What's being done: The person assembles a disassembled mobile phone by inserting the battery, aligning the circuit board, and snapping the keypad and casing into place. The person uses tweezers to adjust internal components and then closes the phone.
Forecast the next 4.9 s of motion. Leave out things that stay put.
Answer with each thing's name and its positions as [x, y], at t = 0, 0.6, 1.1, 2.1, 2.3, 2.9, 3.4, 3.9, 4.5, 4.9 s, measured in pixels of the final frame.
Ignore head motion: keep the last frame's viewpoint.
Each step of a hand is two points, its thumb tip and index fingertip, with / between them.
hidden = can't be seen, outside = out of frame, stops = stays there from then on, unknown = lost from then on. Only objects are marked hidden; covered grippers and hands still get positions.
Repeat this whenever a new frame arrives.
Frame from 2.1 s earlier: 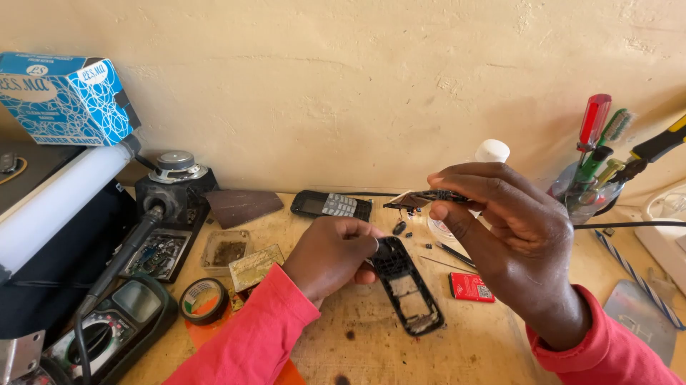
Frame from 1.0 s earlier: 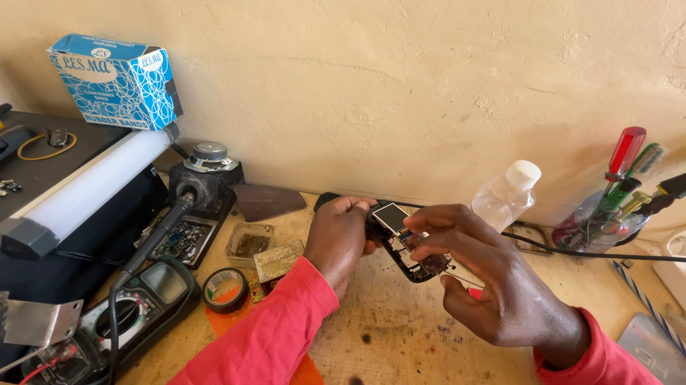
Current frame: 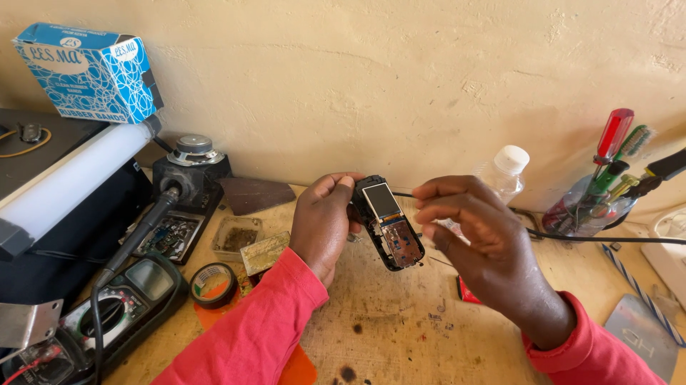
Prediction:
black phone housing: [387, 222] [388, 217] [395, 232] [401, 233] [404, 234] [412, 240] [409, 238] [395, 230] [404, 234] [403, 236]
phone circuit board with screen: [390, 222] [390, 223] [385, 248] [394, 246] [397, 249] [408, 254] [406, 254] [398, 242] [397, 254] [401, 251]
left hand: [346, 182]/[368, 182] [385, 185]/[383, 215] [394, 231]/[390, 209] [382, 221]/[391, 219] [391, 223]/[402, 220] [405, 225]/[405, 214] [394, 222]/[396, 214] [384, 222]/[390, 211] [393, 230]/[399, 210] [386, 226]/[400, 213]
right hand: [428, 225]/[416, 222] [412, 237]/[407, 207] [409, 230]/[407, 208] [408, 237]/[408, 213] [403, 237]/[410, 215] [406, 228]/[408, 209] [413, 225]/[406, 203] [403, 248]/[400, 234] [420, 230]/[418, 220] [422, 225]/[426, 220]

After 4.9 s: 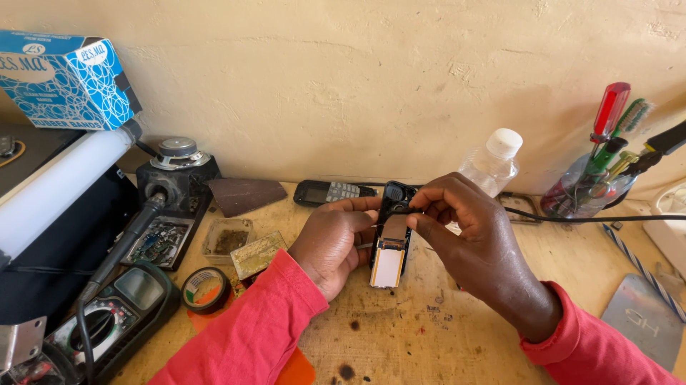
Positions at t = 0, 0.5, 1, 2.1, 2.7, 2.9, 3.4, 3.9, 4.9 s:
black phone housing: [393, 229] [382, 224] [388, 220] [398, 226] [399, 226] [399, 224] [408, 228] [411, 229] [399, 240]
phone circuit board with screen: [391, 244] [381, 247] [394, 233] [394, 273] [399, 258] [399, 250] [406, 244] [411, 245] [395, 260]
left hand: [376, 220]/[389, 205] [392, 205]/[391, 208] [376, 196]/[385, 193] [396, 258]/[406, 200] [388, 221]/[404, 203] [386, 209]/[397, 203] [398, 219]/[410, 215] [398, 223]/[419, 201] [399, 203]/[412, 205]
right hand: [410, 217]/[414, 212] [407, 223]/[412, 215] [416, 217]/[425, 212] [405, 221]/[393, 187] [406, 214]/[407, 208] [414, 207]/[414, 200] [416, 194]/[414, 191] [414, 191]/[414, 180] [413, 202]/[406, 194]

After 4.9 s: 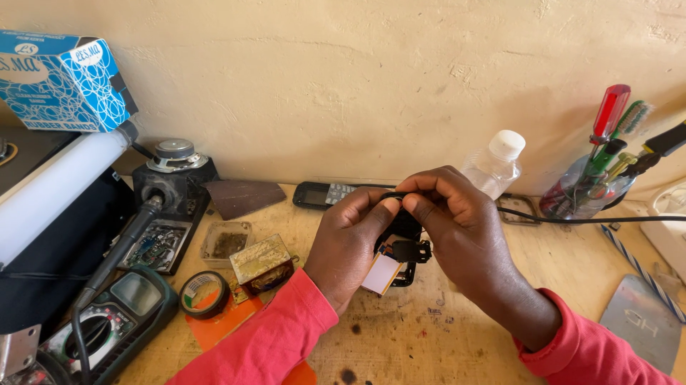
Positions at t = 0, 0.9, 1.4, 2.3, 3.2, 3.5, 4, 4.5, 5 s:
black phone housing: [397, 237] [385, 222] [399, 224] [398, 241] [394, 244] [392, 246] [399, 248] [392, 242] [389, 246]
phone circuit board with screen: [392, 258] [376, 239] [396, 241] [404, 249] [400, 251] [398, 253] [404, 254] [398, 249] [393, 254]
left hand: [396, 201]/[409, 202] [370, 182]/[372, 207] [381, 192]/[395, 199] [395, 202]/[404, 212] [395, 206]/[406, 220] [395, 209]/[402, 224] [398, 207]/[389, 231] [390, 202]/[393, 224] [401, 214]/[407, 212]
right hand: [409, 200]/[403, 192] [438, 199]/[415, 187] [421, 196]/[410, 194] [409, 205]/[402, 194] [412, 205]/[410, 192] [409, 208]/[408, 198] [411, 204]/[412, 200] [413, 204]/[403, 192] [408, 208]/[402, 199]

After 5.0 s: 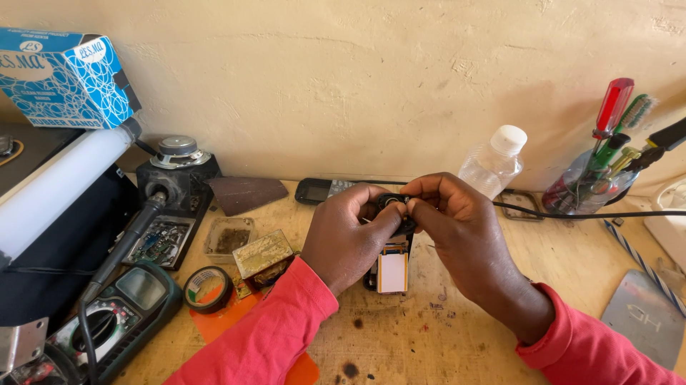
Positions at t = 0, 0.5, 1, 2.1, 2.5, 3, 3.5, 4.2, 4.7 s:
black phone housing: [389, 242] [386, 242] [384, 240] [387, 243] [389, 247] [389, 251] [388, 253] [381, 254] [386, 247]
metal tweezers: hidden hidden [471, 249] [497, 177] [481, 189] [467, 201] [464, 217] [462, 211] [468, 201]
left hand: [401, 209]/[408, 207] [398, 200]/[403, 203] [386, 198]/[391, 203] [392, 200]/[401, 201] [397, 204]/[405, 204] [395, 207]/[405, 211] [395, 207]/[406, 210] [389, 211]/[396, 214] [392, 199]/[401, 207]
right hand: [408, 204]/[403, 195] [407, 204]/[398, 194] [527, 257]/[531, 263] [445, 202]/[439, 199] [424, 198]/[424, 202] [422, 206]/[424, 204] [415, 215]/[423, 219] [414, 218]/[419, 213] [424, 207]/[429, 200]

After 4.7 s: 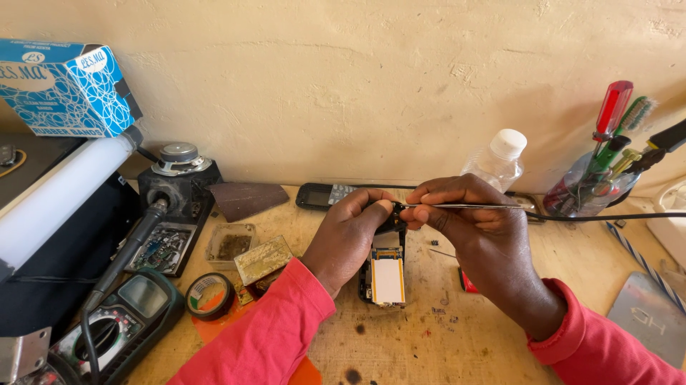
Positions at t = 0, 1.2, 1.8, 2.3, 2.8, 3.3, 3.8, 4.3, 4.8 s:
black phone housing: [383, 252] [390, 235] [391, 237] [390, 235] [393, 239] [401, 240] [403, 243] [399, 241] [397, 243]
phone circuit board with screen: [387, 255] [394, 243] [399, 243] [395, 240] [396, 244] [405, 245] [408, 248] [401, 245] [397, 246]
metal tweezers: [463, 206] [449, 238] [452, 233] [460, 232] [441, 235] [451, 227] [451, 216] stops
left hand: [389, 204]/[397, 212] [380, 206]/[399, 190] [378, 215]/[402, 193] [377, 212]/[399, 192] [390, 191]/[408, 199] [409, 227]/[410, 195] [400, 217]/[407, 202] [393, 206]/[413, 201] [389, 207]/[408, 204]
right hand: [419, 212]/[425, 206] [415, 218]/[398, 222] [415, 216]/[391, 204] [422, 212]/[407, 217] [402, 214]/[404, 204] [408, 214]/[415, 205] [412, 210]/[421, 199] [413, 209]/[411, 198] [415, 209]/[407, 201]

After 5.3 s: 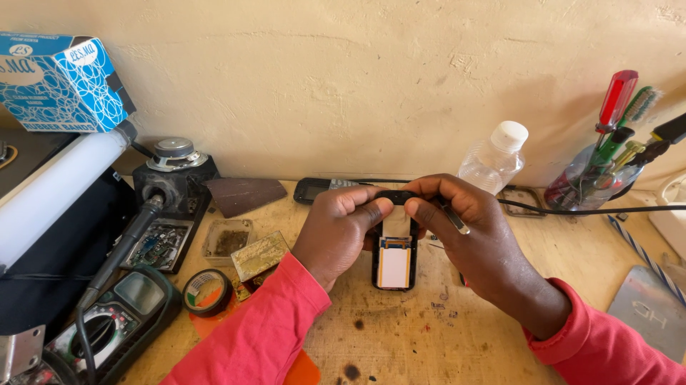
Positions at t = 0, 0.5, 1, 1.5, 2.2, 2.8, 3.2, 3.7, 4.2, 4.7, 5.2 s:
black phone housing: [394, 240] [401, 237] [395, 240] [390, 237] [396, 237] [391, 232] [397, 225] [400, 222] [383, 209] [385, 209] [389, 212]
phone circuit board with screen: [396, 243] [402, 240] [396, 243] [391, 239] [396, 240] [391, 234] [397, 226] [401, 223] [384, 209] stops
metal tweezers: [449, 212] [456, 209] [455, 212] [464, 209] [455, 211] [464, 211] [465, 206] [468, 207] [439, 240] [424, 232] [423, 238]
left hand: [391, 202]/[407, 192] [382, 198]/[406, 198] [390, 199]/[407, 193] [383, 195]/[403, 198] [387, 198]/[396, 212] [381, 190]/[394, 199] [381, 201]/[401, 190] [387, 201]/[408, 183] [368, 190]/[386, 173] [369, 190]/[386, 170] [373, 193]/[392, 175]
right hand: [410, 204]/[401, 197] [414, 199]/[408, 196] [412, 204]/[405, 200] [421, 201]/[401, 192] [414, 198]/[413, 218] [413, 201]/[399, 209] [420, 193]/[402, 195] [423, 191]/[405, 196] [386, 246]/[394, 209] [384, 256]/[387, 214] [386, 259]/[386, 224]

